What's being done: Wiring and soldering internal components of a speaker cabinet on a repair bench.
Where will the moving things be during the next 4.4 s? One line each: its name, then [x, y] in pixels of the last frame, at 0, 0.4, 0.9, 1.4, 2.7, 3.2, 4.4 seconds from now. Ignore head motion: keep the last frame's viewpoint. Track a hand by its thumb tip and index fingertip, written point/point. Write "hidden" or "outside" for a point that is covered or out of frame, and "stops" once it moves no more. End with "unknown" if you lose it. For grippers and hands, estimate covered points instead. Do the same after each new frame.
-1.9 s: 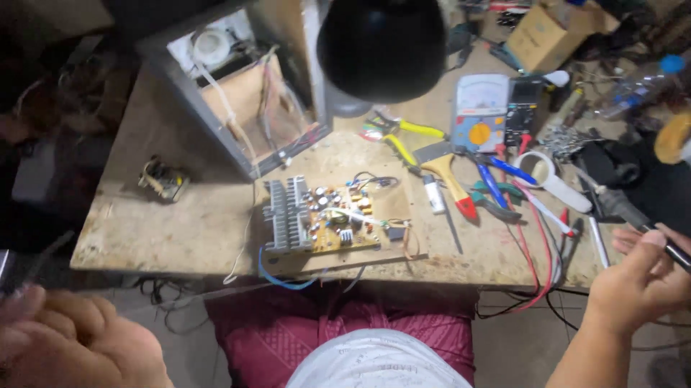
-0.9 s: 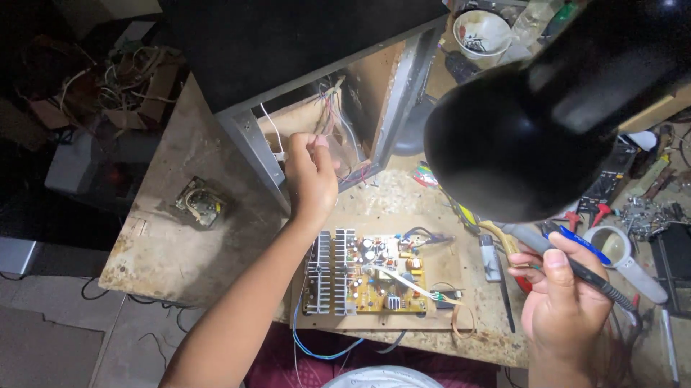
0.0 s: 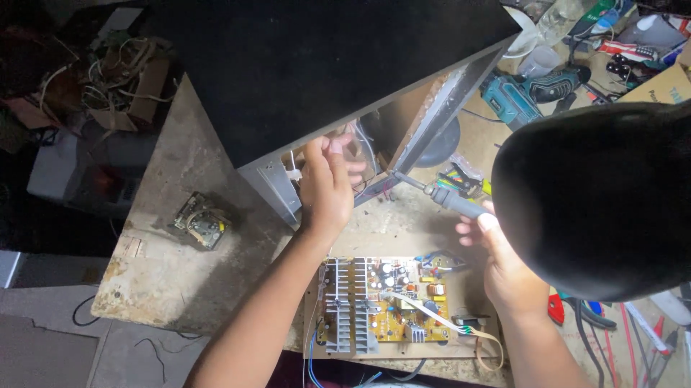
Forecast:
grey and black soldering iron: [459, 203] [458, 193] [433, 173] [429, 171] stops
thin solder wire: [309, 318] [303, 317] [299, 313] [298, 313] [295, 316] [296, 316] [276, 362]
right hand: [487, 212]/[477, 199] [485, 203]/[475, 193] [450, 181]/[451, 167] [437, 177]/[440, 160] [436, 175]/[437, 161] [436, 175]/[437, 161] [439, 180]/[440, 167]

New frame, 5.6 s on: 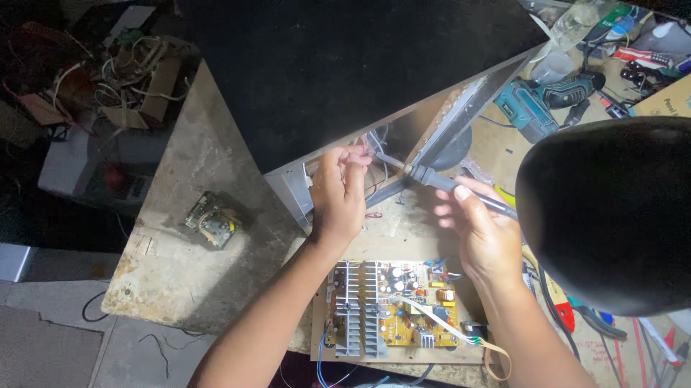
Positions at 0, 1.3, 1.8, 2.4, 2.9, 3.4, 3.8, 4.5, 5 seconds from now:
grey and black soldering iron: [443, 183] [529, 247] outside outside outside outside stops
thin solder wire: [285, 377] outside outside outside [367, 381] outside stops
bundle of red and black speaker wires: [364, 143] [364, 132] [352, 168] stops
left hand: [354, 157]/[359, 154] [365, 161]/[363, 153] [377, 193]/[369, 189] [388, 216]/[382, 209] [319, 246]/[336, 246] [227, 309]/[211, 269] [258, 331]/[245, 305] [448, 256]/[441, 248] [481, 205]/[469, 188]
right hand: [459, 189]/[460, 176] [571, 270]/[566, 250] outside outside outside outside [599, 342]/[612, 323] [481, 217]/[494, 202] [507, 185]/[506, 175]

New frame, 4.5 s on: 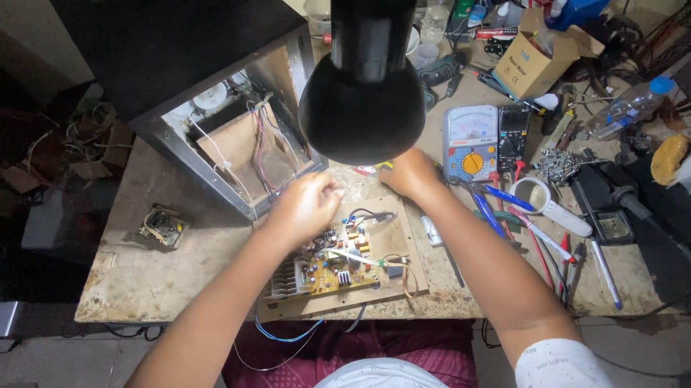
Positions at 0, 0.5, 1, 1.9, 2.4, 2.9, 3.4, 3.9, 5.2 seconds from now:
clear bag of coloured heat-shrink tubing: [365, 169] [369, 174] [373, 179] [400, 194] [402, 187] [401, 189] [393, 185] [384, 196] [371, 200]
left hand: [338, 195]/[336, 193] [376, 164]/[367, 155] [386, 175]/[367, 155] [401, 185]/[397, 175] [400, 181]/[394, 172] [415, 213]/[394, 168] [396, 201]/[387, 186] [389, 214]/[381, 178] [391, 214]/[377, 188]
right hand: [387, 177]/[396, 165] [388, 144]/[391, 139] [388, 151]/[388, 145] [397, 194]/[399, 191] [408, 185]/[414, 187] [427, 176]/[431, 175] [419, 192]/[408, 188] [414, 200]/[407, 196] [398, 211]/[393, 198]

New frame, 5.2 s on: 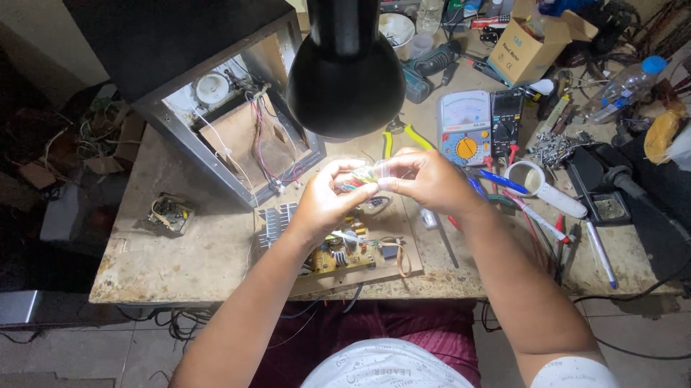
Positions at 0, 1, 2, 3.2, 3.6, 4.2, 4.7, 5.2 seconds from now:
clear bag of coloured heat-shrink tubing: [358, 178] [356, 176] [280, 187] [202, 239] stops
small yellow heat-shrink tube: hidden [366, 189] [366, 173] [372, 223] [371, 212] [358, 198] [367, 170] [402, 166]
yellow-handled wire strippers: [399, 134] [399, 134] [399, 134] [399, 134] [399, 134] [396, 133] [412, 139] [458, 175]
left hand: [377, 190]/[364, 165] [367, 187]/[359, 169] [278, 190]/[272, 185] [366, 231]/[366, 223] [365, 220]/[365, 210] [354, 203]/[352, 199] [356, 179]/[358, 176] [437, 157]/[432, 159]
right hand: [384, 188]/[380, 175] [378, 182]/[369, 178] [376, 172]/[373, 166] [474, 217]/[477, 212] [453, 213]/[459, 205] [395, 149]/[405, 144] [404, 159]/[423, 156] [452, 193]/[472, 196]

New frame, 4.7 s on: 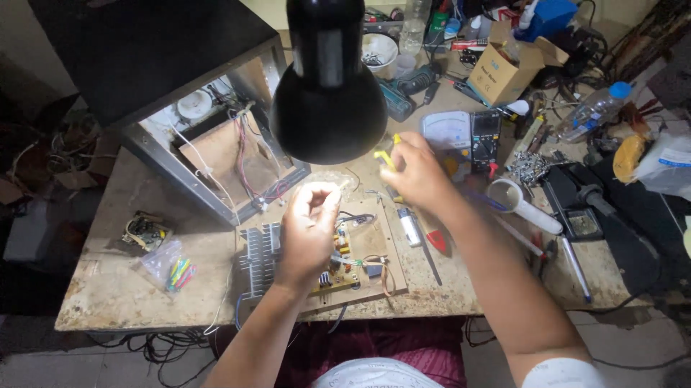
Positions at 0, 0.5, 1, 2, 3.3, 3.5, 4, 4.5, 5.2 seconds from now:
small yellow heat-shrink tube: [343, 186] [379, 182] [411, 178] [407, 194] [392, 214] [391, 214] [389, 215] [386, 217] [297, 192]
yellow-handled wire strippers: [389, 153] [432, 187] [441, 223] [419, 218] [440, 245] [457, 256] [462, 256] [488, 241] [488, 241]
left hand: [333, 196]/[334, 193] [413, 171]/[408, 172] [403, 188]/[399, 185] [404, 203]/[405, 198] [390, 214]/[385, 211] [405, 221]/[403, 217] [420, 256]/[423, 246] [381, 217]/[380, 199] [287, 185]/[281, 169]
right hand: [381, 173]/[400, 169] [429, 205]/[448, 208] [462, 221]/[449, 213] [418, 238]/[412, 205] [440, 253]/[426, 238] [458, 264]/[468, 225] [447, 261]/[467, 229] [385, 228]/[391, 214] [301, 198]/[302, 196]

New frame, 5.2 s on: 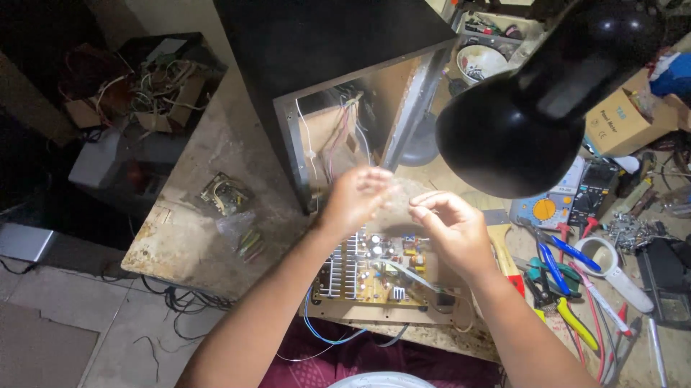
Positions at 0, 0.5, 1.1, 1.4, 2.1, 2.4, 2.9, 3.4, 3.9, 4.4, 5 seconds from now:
bundle of red and black speaker wires: [340, 135] [349, 117] stops
small yellow heat-shrink tube: [410, 206] [376, 159] hidden hidden hidden hidden hidden hidden hidden hidden hidden
left hand: [393, 193]/[388, 173] [354, 147]/[345, 137] [346, 130]/[350, 121] [345, 126]/[351, 120] [347, 133]/[351, 122] [347, 134]/[351, 121] [348, 122]/[348, 123] [341, 117]/[343, 119] [343, 119]/[348, 121] [346, 121]/[348, 123] [350, 124]/[349, 114]
right hand: [413, 213]/[415, 212] [380, 166]/[381, 156] [361, 115]/[355, 113] [361, 113]/[357, 111] [354, 118]/[353, 113] [360, 118]/[355, 120] [354, 122]/[351, 128] [363, 118]/[355, 125] [350, 125]/[351, 126] [352, 127]/[352, 121] [353, 131]/[356, 126]

